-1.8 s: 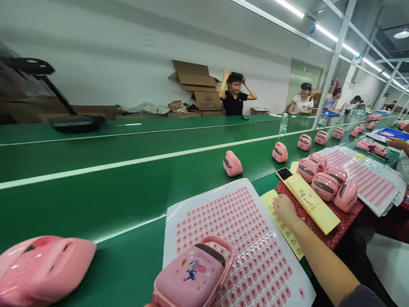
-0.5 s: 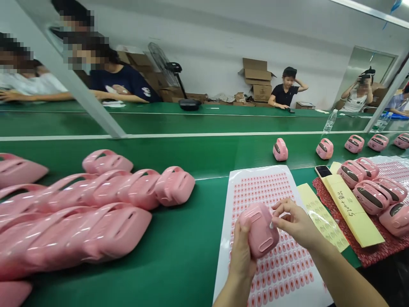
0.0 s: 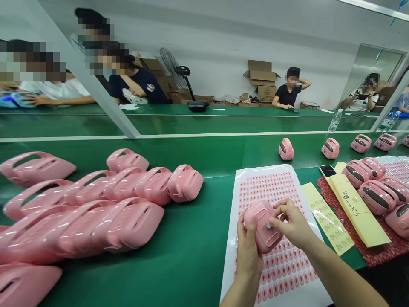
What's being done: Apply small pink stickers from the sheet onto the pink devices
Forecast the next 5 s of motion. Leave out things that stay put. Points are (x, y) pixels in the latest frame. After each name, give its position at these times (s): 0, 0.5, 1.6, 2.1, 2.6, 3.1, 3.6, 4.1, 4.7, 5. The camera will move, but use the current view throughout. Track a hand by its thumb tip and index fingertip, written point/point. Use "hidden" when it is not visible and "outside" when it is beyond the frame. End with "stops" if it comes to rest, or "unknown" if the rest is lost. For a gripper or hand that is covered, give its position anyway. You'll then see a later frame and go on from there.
pink device with handle and cartoon print: (263, 226) (260, 226) (240, 233) (239, 235) (236, 237) (245, 245) (245, 245) (247, 248) (249, 249) (246, 250)
left hand: (253, 212)/(250, 209) (253, 213)/(247, 212) (219, 232)/(234, 216) (217, 235)/(236, 217) (215, 238)/(232, 218) (230, 245)/(248, 223) (229, 247)/(247, 223) (233, 250)/(248, 230) (235, 250)/(250, 228) (229, 253)/(244, 233)
right hand: (268, 222)/(270, 223) (271, 220)/(266, 224) (294, 252)/(289, 242) outside outside/(260, 296) (264, 244)/(271, 238) (265, 242)/(271, 236) (266, 241)/(270, 240) (266, 240)/(270, 239) (267, 245)/(269, 238)

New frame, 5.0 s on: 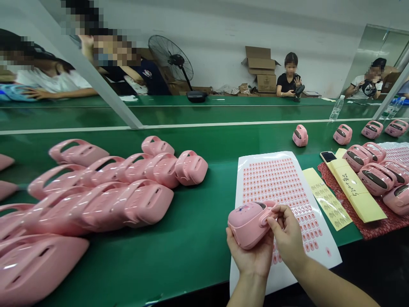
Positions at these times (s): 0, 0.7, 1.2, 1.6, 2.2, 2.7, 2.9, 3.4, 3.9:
pink device with handle and cartoon print: (249, 224) (251, 226) (238, 233) (237, 234) (244, 238) (268, 261) (269, 261) (269, 263) (268, 266)
small pink oval sticker: (265, 221) (261, 222) (248, 227) (247, 228) hidden hidden hidden hidden hidden
small pink oval sticker: hidden hidden hidden hidden (284, 229) (274, 247) (275, 249) (274, 251) (272, 252)
left hand: (234, 226)/(248, 210) (241, 224)/(250, 208) (227, 230)/(243, 211) (224, 233)/(242, 211) (223, 247)/(227, 218) (216, 242)/(236, 216) (251, 284)/(250, 231) (268, 298)/(258, 235) (264, 306)/(251, 236)
right hand: (269, 218)/(271, 212) (266, 216)/(274, 202) (264, 289)/(254, 288) (265, 277)/(253, 286) (284, 230)/(284, 221) (277, 243)/(257, 229) (277, 248)/(256, 234) (275, 254)/(254, 239) (273, 254)/(251, 232)

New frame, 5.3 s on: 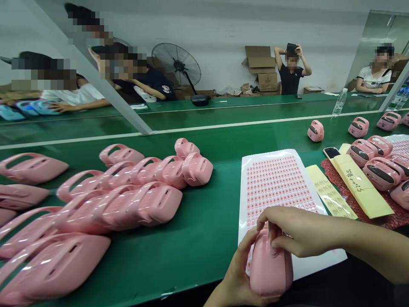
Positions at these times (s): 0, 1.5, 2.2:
pink device with handle and cartoon print: (271, 264) (248, 230) (252, 229)
left hand: outside/(252, 234) (234, 227)/(251, 209) (239, 222)/(255, 213)
right hand: (277, 249)/(257, 238) (265, 226)/(258, 227) (267, 233)/(265, 221)

